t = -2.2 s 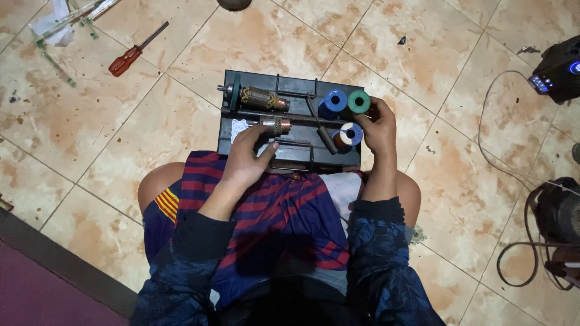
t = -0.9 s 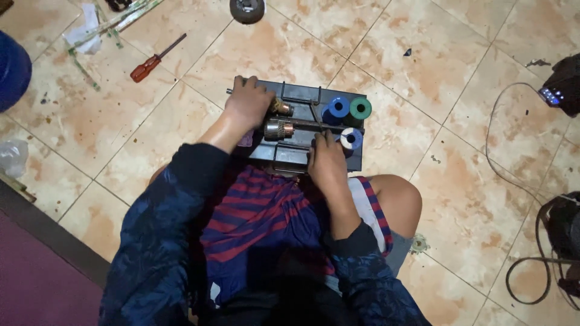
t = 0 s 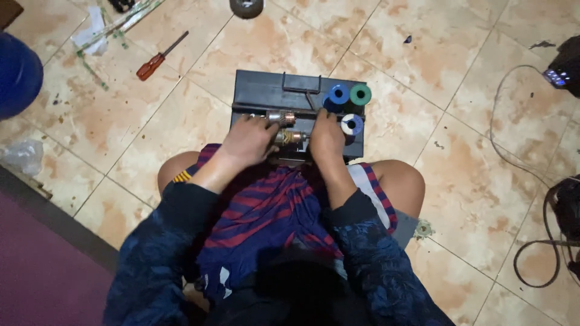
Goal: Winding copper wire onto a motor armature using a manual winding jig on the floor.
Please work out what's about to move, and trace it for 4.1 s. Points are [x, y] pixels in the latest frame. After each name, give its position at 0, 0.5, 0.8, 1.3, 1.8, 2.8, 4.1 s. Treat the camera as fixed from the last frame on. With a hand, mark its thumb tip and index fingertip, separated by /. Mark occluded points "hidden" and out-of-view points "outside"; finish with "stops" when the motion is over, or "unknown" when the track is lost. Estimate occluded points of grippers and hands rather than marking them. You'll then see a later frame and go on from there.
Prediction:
thin metal file with dark handle: [317, 116] [313, 115] [313, 143] [306, 161] [317, 154] [316, 152] [307, 157]
left hand: [273, 148]/[275, 127] [276, 146]/[278, 130] [281, 150]/[281, 130] [287, 152]/[287, 135] [281, 137]/[285, 131] [285, 154]/[285, 136] [286, 148]/[284, 135]
right hand: [321, 128]/[325, 112] [310, 130]/[316, 124] [309, 150]/[317, 143] [304, 169]/[308, 156] [306, 167]/[321, 157] [303, 162]/[320, 151] [304, 166]/[306, 156]

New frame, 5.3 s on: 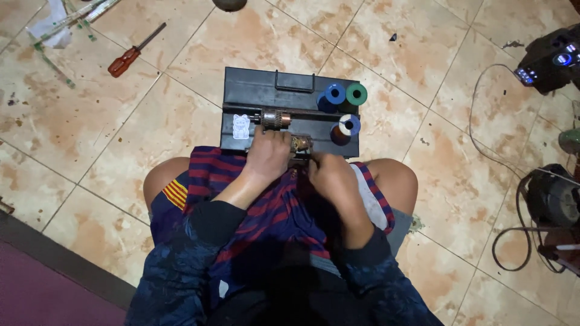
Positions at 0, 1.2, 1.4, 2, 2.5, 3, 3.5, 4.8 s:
right hand: [313, 163]/[313, 164] [309, 166]/[310, 166] [307, 157]/[308, 159] [309, 158]/[308, 158] [312, 163]/[312, 165] [310, 159]/[309, 151] [307, 165]/[307, 155] [305, 155]/[306, 154]

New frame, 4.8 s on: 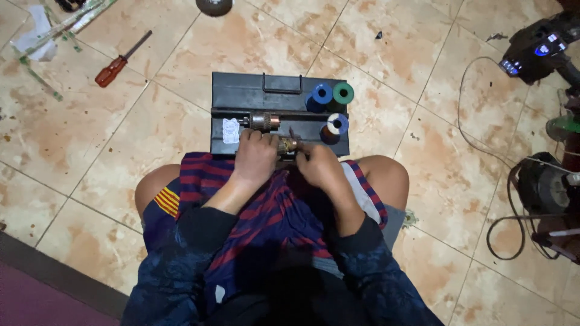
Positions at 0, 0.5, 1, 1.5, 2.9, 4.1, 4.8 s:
left hand: [274, 145]/[274, 141] [274, 146]/[274, 141] [276, 145]/[276, 140] [277, 144]/[276, 139] [279, 150]/[278, 136] [280, 156]/[280, 137] [279, 142]/[276, 140]
right hand: [297, 156]/[299, 156] [296, 168]/[296, 160] [300, 161]/[300, 157] [301, 156]/[302, 155] [300, 167]/[302, 161] [300, 160]/[302, 155] [299, 167]/[300, 163]

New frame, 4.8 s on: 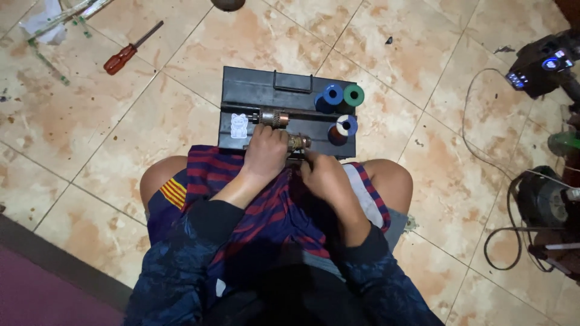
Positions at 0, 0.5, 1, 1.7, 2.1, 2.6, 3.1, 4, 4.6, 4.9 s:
left hand: [285, 140]/[282, 138] [285, 142]/[283, 138] [283, 141]/[283, 136] [283, 148]/[284, 136] [284, 149]/[284, 136] [286, 150]/[285, 136] [286, 154]/[285, 135] [285, 142]/[285, 134] [286, 150]/[285, 133] [286, 143]/[284, 133]
right hand: [305, 165]/[305, 161] [304, 157]/[306, 156] [308, 164]/[309, 161] [307, 165]/[314, 156] [304, 164]/[309, 154] [310, 164]/[312, 160] [317, 163]/[315, 158] [310, 162]/[311, 159] [309, 163]/[309, 158] [305, 164]/[307, 160]

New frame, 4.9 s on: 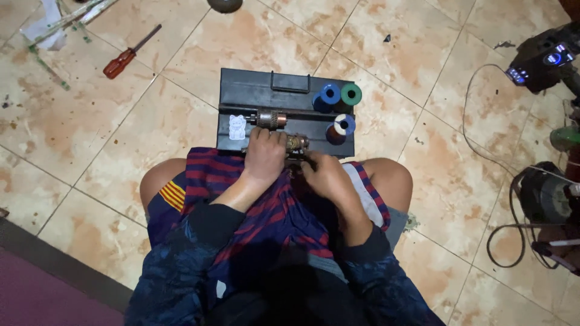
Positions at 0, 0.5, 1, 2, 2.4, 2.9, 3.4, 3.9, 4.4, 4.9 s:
left hand: [283, 144]/[282, 134] [284, 153]/[281, 134] [285, 151]/[283, 134] [284, 148]/[281, 136] [284, 156]/[281, 136] [285, 149]/[281, 137] [281, 155]/[283, 138] [283, 150]/[285, 138] [285, 158]/[284, 138] [281, 148]/[282, 137]

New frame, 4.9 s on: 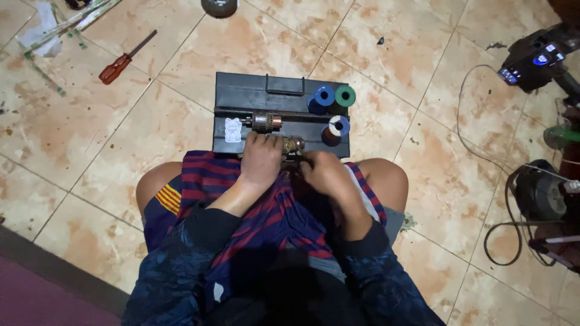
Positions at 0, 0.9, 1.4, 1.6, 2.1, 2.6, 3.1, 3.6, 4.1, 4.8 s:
thin metal file with dark handle: [304, 159] [307, 152] [305, 150] [321, 137] [307, 152] [309, 158] [305, 155] [307, 161] [304, 154] [309, 158]
right hand: [303, 166]/[304, 161] [308, 158]/[309, 154] [305, 161]/[306, 152] [315, 150]/[319, 133] [308, 162]/[310, 157] [314, 170]/[308, 155] [307, 168]/[305, 156] [306, 172]/[306, 166] [305, 164]/[304, 157] [311, 166]/[310, 162]

